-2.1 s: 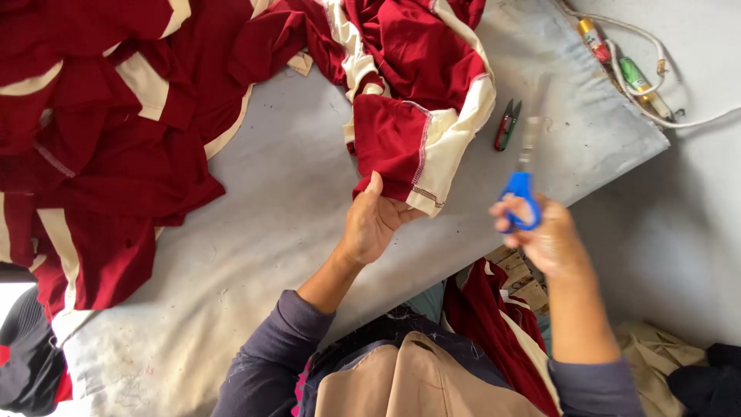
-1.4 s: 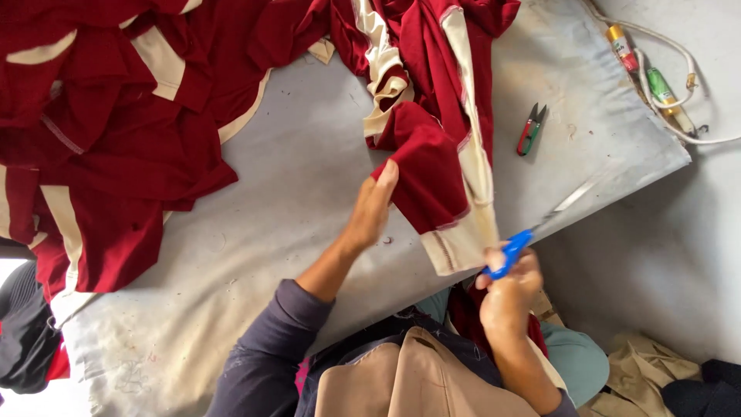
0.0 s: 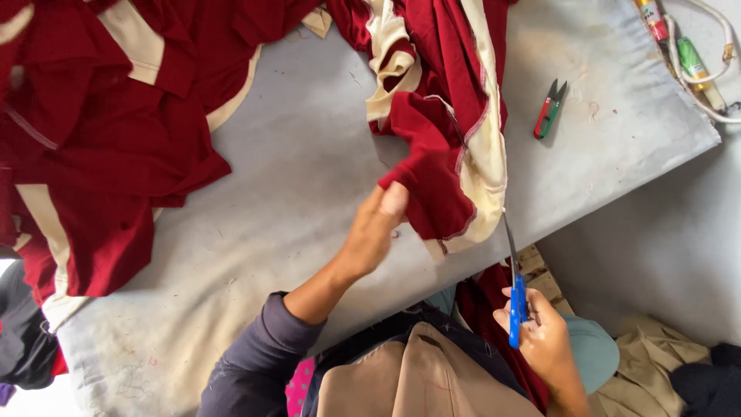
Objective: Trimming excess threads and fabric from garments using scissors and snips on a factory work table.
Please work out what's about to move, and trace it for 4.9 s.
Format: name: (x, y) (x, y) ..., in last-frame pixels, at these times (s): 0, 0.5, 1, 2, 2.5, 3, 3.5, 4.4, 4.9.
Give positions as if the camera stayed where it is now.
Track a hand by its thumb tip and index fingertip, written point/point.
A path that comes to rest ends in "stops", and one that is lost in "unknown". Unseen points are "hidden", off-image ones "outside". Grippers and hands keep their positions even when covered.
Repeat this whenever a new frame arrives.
blue-handled scissors: (516, 281) (508, 252) (507, 250) (502, 248) (504, 253) (498, 247) (500, 252) stops
red shirt with cream panels: (440, 104) (435, 54) (462, 48) (461, 45) (463, 44) (461, 39) (466, 43) (468, 45) (472, 49)
left hand: (399, 186)/(417, 166) (442, 185)/(451, 157) (466, 187)/(470, 175) (471, 207)/(480, 164) (469, 191)/(471, 159) (470, 202)/(477, 164) (479, 213)/(489, 176) (476, 207)/(485, 186) (480, 218)/(465, 221)
right hand: (498, 313)/(502, 296) (488, 286)/(515, 264) (487, 281)/(523, 270) (483, 274)/(522, 271) (489, 277)/(521, 282) (492, 273)/(519, 275) (481, 273)/(521, 281) (489, 282)/(521, 292) (488, 280)/(519, 290)

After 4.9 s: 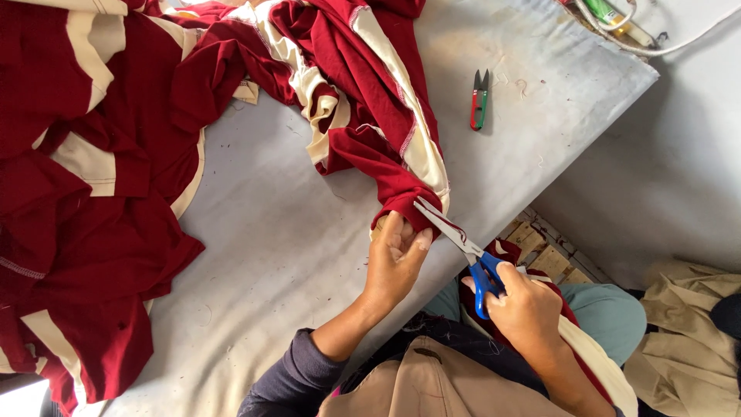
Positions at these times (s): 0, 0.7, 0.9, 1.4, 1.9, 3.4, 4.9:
blue-handled scissors: (476, 256) (482, 258) (480, 258) (483, 259) (482, 259) (481, 254) (496, 155)
left hand: (427, 232)/(413, 239) (424, 230)/(427, 215) (431, 235)/(421, 237) (439, 239)/(425, 203) (423, 232)/(420, 209) (429, 232)/(420, 220) (413, 225)/(394, 196)
right hand: (471, 281)/(503, 283) (472, 286)/(508, 286) (466, 286)/(504, 282) (478, 286)/(499, 278) (479, 286)/(501, 279) (487, 281)/(499, 270) (503, 190)/(512, 199)

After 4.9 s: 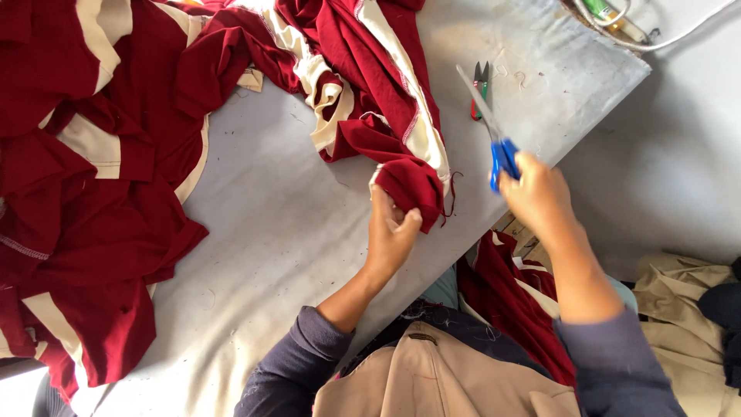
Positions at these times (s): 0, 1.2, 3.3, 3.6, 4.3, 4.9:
blue-handled scissors: (497, 139) (490, 108) (528, 65) stops
red shirt with cream panels: (365, 75) (231, 169) (321, 275) (182, 402) (325, 89) (313, 84)
left hand: (415, 210)/(396, 181) outside (259, 400)/outside outside (369, 130)/(369, 129) (443, 123)/(447, 100)
right hand: (503, 177)/(511, 185) (475, 144)/(486, 115) (396, 174)/(381, 121) (370, 222)/(363, 224) (487, 166)/(490, 161) (490, 178)/(488, 173)

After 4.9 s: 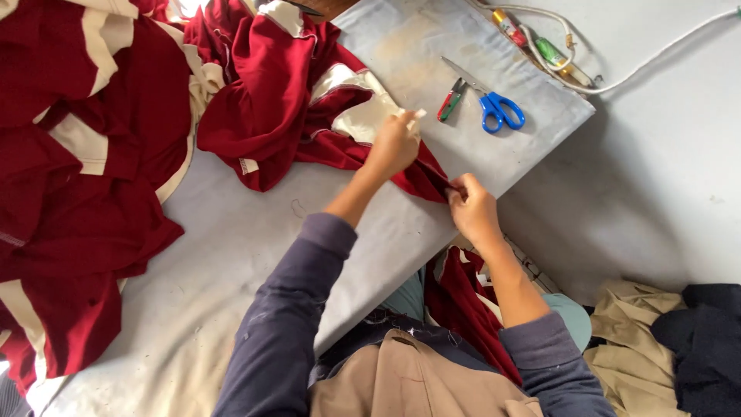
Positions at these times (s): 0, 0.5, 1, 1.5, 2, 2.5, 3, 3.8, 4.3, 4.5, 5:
red and green thread snips: (450, 101) (450, 101) (450, 101) (450, 101) (450, 101) (450, 101) (450, 101) (450, 101) (450, 101) (443, 131) (451, 160)
red shirt with cream panels: (295, 98) (288, 107) (327, 149) (316, 126) (319, 147) (324, 122) (324, 119) (320, 122) (314, 139) stops
left hand: (412, 141)/(416, 122) (298, 161)/(290, 158) (335, 203)/(323, 169) (249, 16)/(246, 17) (296, 179)/(252, 149) (320, 50)/(313, 48) (347, 182)/(325, 186) (355, 214)/(355, 191) (319, 213)/(325, 203) (360, 250)/(366, 233) (361, 257)/(362, 241)
right hand: (450, 192)/(449, 187) (370, 246)/(367, 241) (631, 310)/(649, 328) (512, 265)/(502, 255) (458, 224)/(459, 224) (420, 202)/(426, 199) (449, 191)/(449, 197) (381, 212)/(376, 193) (427, 128)/(433, 118) (438, 142)/(450, 140) (455, 178)/(455, 168)

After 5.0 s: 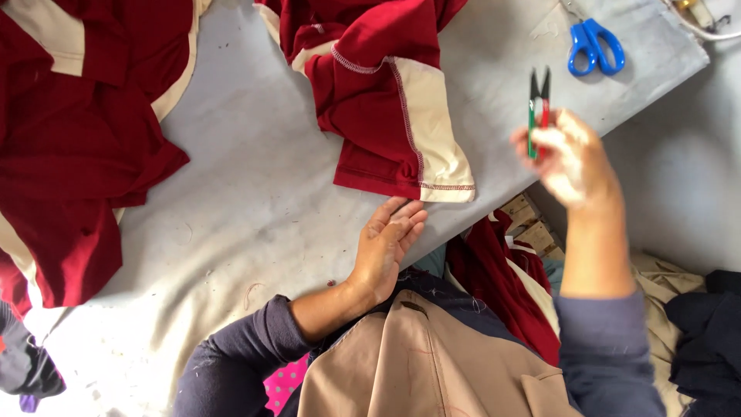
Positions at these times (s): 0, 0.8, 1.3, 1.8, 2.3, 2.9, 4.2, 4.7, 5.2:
red and green thread snips: (538, 114) (467, 205) (451, 194) (450, 196) (420, 190) (514, 200) (504, 119) (475, 137) (474, 171)
red shirt with cream panels: (376, 70) (376, 61) (370, 59) (369, 58) (370, 59) (384, 58) (373, 46) (376, 40) (382, 39)
left hand: (404, 220)/(403, 199) (417, 185)/(417, 177) (419, 187)/(422, 181) (419, 189)/(422, 184) (420, 202)/(419, 212) (417, 184)/(418, 196) (389, 166)/(396, 162) (424, 171)/(400, 154) (433, 166)/(432, 162)
right hand: (531, 136)/(533, 122) (446, 207)/(461, 200) (432, 199)/(451, 193) (434, 196)/(449, 196) (404, 193)/(401, 181) (498, 196)/(502, 183) (476, 129)/(472, 122) (441, 154)/(438, 145) (450, 167)/(451, 160)

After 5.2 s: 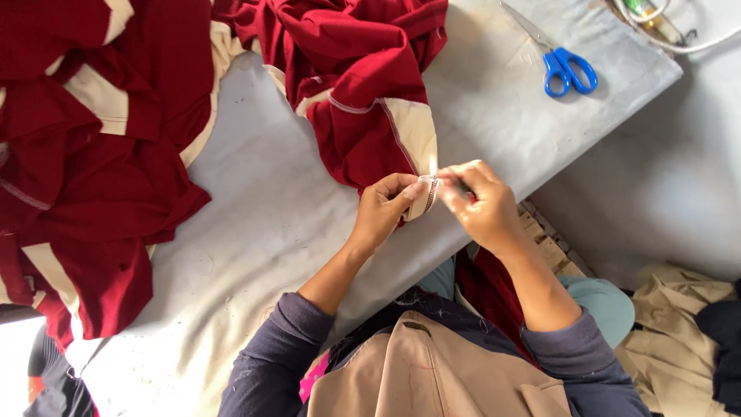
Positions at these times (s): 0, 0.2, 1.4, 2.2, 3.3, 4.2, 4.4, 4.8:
red and green thread snips: (461, 188) (452, 193) (499, 101) (499, 101) (502, 114) (438, 215) (433, 216) (424, 211)
red shirt with cream panels: (365, 83) (365, 86) (354, 92) (371, 109) (361, 106) stops
left hand: (423, 186)/(423, 184) (427, 194)/(426, 191) (332, 152)/(339, 151) (363, 173)/(375, 169) (386, 195)/(396, 193) stops
right hand: (438, 186)/(439, 179) (433, 190)/(435, 187) (402, 193)/(400, 186) (465, 226)/(479, 231) (505, 122)/(514, 114) (435, 225)/(447, 214) (431, 227)/(441, 214) (423, 218)/(432, 207)

